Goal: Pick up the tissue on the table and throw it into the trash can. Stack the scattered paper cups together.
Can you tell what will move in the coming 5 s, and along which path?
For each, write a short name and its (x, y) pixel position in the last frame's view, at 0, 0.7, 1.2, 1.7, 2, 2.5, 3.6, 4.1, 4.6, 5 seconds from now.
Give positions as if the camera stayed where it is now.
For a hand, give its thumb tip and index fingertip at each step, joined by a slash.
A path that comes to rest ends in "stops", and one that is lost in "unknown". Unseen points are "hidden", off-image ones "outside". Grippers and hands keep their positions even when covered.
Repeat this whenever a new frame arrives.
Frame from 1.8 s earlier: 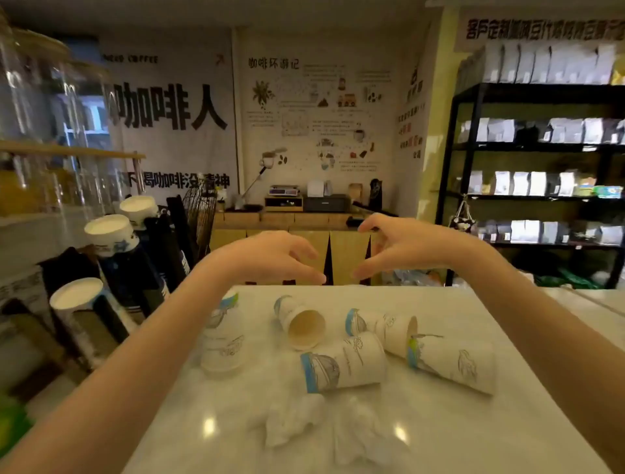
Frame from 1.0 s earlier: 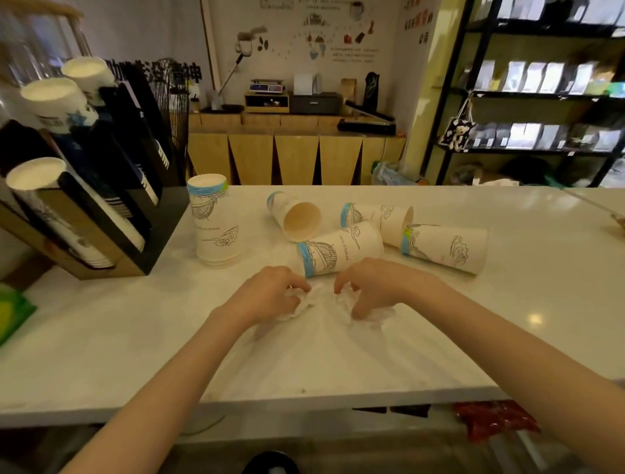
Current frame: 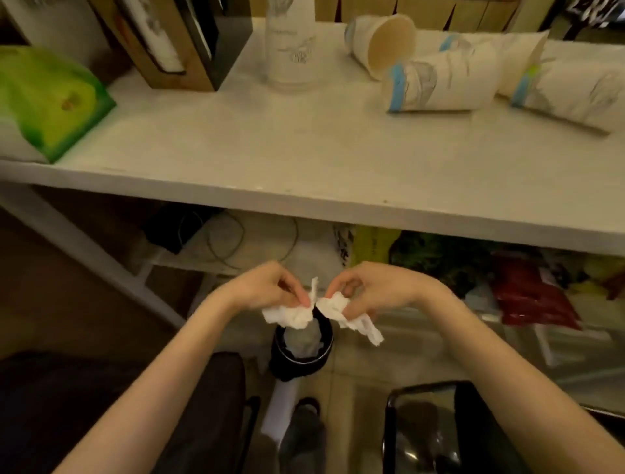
crumpled white tissue: (291, 313) (295, 336) (299, 346) hidden hidden hidden hidden hidden hidden hidden
crumpled white tissue: (349, 317) (316, 335) (311, 342) hidden hidden hidden hidden hidden hidden hidden
white paper cup with blue base: (441, 83) (441, 83) (441, 83) (441, 83) (441, 83) (441, 83) (455, 75) (486, 49) (454, 77) (451, 78)
white paper cup with blue-green base: (571, 95) (571, 95) (571, 95) (571, 95) (571, 95) (571, 95) (574, 93) outside outside (473, 3)
left hand: (298, 303)/(310, 307) (295, 341)/(294, 336) (299, 339)/(297, 328) (319, 321)/(319, 299) (360, 296)/(361, 264) (501, 98)/(508, 67) (478, 92)/(478, 24) (514, 60)/outside (489, 61)/(469, 2) (483, 61)/outside
right hand: (343, 317)/(325, 300) (315, 336)/(317, 325) (310, 336)/(314, 320) (317, 318)/(322, 305) (354, 301)/(365, 278) (492, 134)/(511, 99) (598, 90)/outside outside outside (453, 9)/outside

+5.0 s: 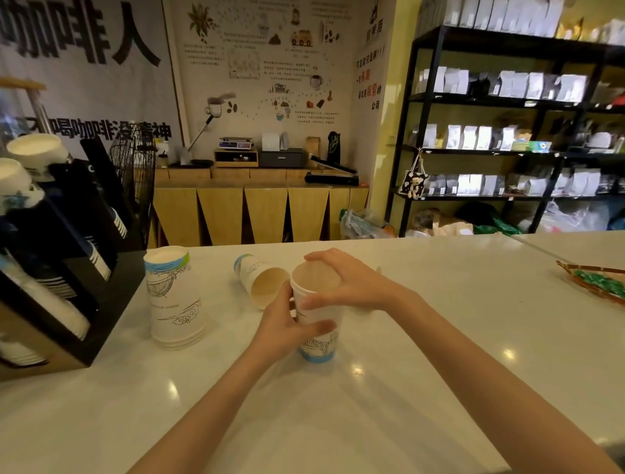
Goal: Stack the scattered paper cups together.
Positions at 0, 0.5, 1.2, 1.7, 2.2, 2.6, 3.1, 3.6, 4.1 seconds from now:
white paper cup with blue base: (317, 327) (320, 321) (320, 321) (320, 321) (320, 321) (320, 321) (319, 321) (320, 317) (264, 239)
white paper cup with blue base: (262, 280) (262, 280) (282, 259) (315, 202) (326, 256) (326, 270) hidden hidden hidden
white paper cup with blue base: (360, 288) (360, 288) (373, 268) (410, 142) (351, 176) (333, 226) (322, 270) (326, 269) hidden
left hand: (334, 323)/(310, 276) (267, 293)/(281, 247) (296, 283)/(281, 236) (322, 180)/(290, 147) (344, 253)/(312, 211) (343, 277)/(308, 228) (342, 304)/(302, 232) (336, 304)/(329, 269) (238, 245)/(214, 197)
right hand: (298, 299)/(300, 253) (359, 264)/(376, 243) (367, 269)/(392, 246) (440, 132)/(432, 124) (354, 153)/(360, 126) (317, 226)/(315, 180) (309, 289)/(305, 240) (311, 365)/(314, 294) (288, 257)/(292, 229)

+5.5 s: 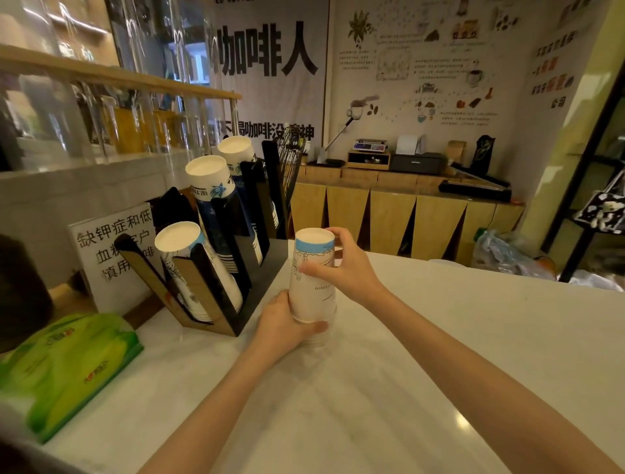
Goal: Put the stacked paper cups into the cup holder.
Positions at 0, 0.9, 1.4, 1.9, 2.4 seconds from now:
white paper cup with blue base: (313, 274) (317, 259) (277, 150) (137, 117) (118, 174)
short stack of paper cups with blue-green base: (314, 332) (312, 326) (275, 252) (148, 226) hidden
left hand: (330, 322)/(299, 289) (328, 322)/(295, 273) (295, 244)/(253, 181) (181, 219)/(128, 162) (181, 256)/(133, 200)
right hand: (300, 263)/(321, 229) (316, 294)/(327, 274) (284, 212)/(294, 179) (155, 186)/(176, 154) (143, 231)/(164, 181)

